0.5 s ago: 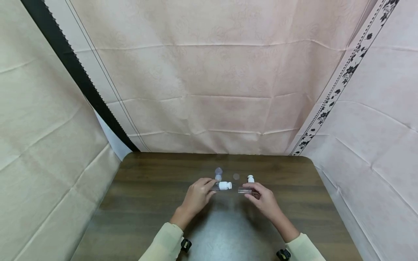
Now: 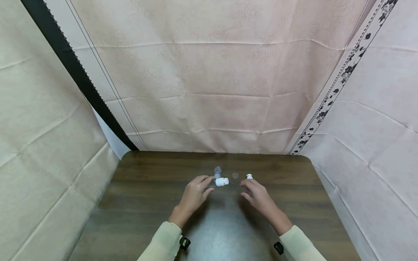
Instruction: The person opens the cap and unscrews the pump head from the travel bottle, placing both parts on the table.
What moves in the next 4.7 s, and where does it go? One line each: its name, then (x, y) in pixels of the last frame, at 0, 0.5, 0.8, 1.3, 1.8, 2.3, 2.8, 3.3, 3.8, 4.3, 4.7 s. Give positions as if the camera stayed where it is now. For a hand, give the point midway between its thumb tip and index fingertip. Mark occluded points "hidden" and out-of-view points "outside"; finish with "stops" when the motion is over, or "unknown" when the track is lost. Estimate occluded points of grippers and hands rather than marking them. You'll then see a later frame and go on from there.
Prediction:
clear travel bottle body: (210, 184) (208, 184) (207, 184) (207, 186) (211, 188) (219, 191) (226, 193) stops
clear plastic cap: (243, 189) (235, 190) (234, 191) (233, 190) (236, 190) hidden hidden hidden hidden hidden hidden
white pump head: (222, 182) (220, 181) (219, 180) (219, 183) (223, 185) (231, 189) (237, 192) stops
left hand: (213, 184) (211, 183) (210, 183) (210, 185) (214, 188) (220, 190) (226, 193) (227, 193) stops
right hand: (239, 190) (233, 190) (232, 192) (231, 191) (235, 189) (234, 189) (234, 191) (234, 192) (237, 193) (238, 187) (237, 190)

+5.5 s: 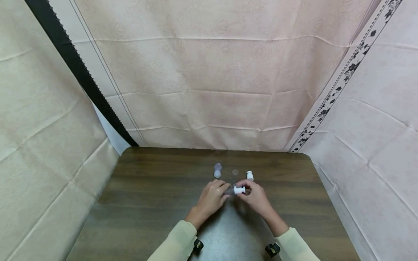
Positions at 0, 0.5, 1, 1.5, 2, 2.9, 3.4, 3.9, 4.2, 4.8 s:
white pump head: (240, 190) (240, 190) (241, 189) (241, 190) (240, 192) (240, 188) (241, 189) (241, 188) (241, 185) (247, 181)
right hand: (235, 191) (237, 187) (236, 190) (237, 188) (238, 189) (236, 188) (238, 186) (238, 188) (237, 186) (245, 181)

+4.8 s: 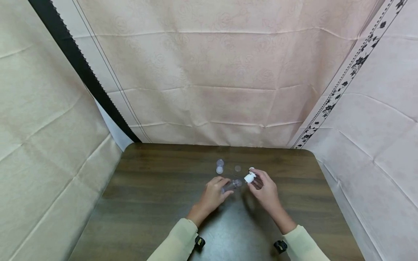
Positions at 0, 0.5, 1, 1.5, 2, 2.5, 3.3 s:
clear travel bottle body: (229, 186) (224, 184) (223, 183) (221, 182) (221, 182) (218, 179) (219, 178)
white pump head: (250, 178) (254, 179) (255, 185) (254, 188) stops
left hand: (231, 187) (225, 184) (223, 183) (222, 183) (221, 182) (219, 178) (219, 178)
right hand: (248, 177) (253, 180) (254, 184) (254, 187) (253, 186) (255, 186) (256, 184)

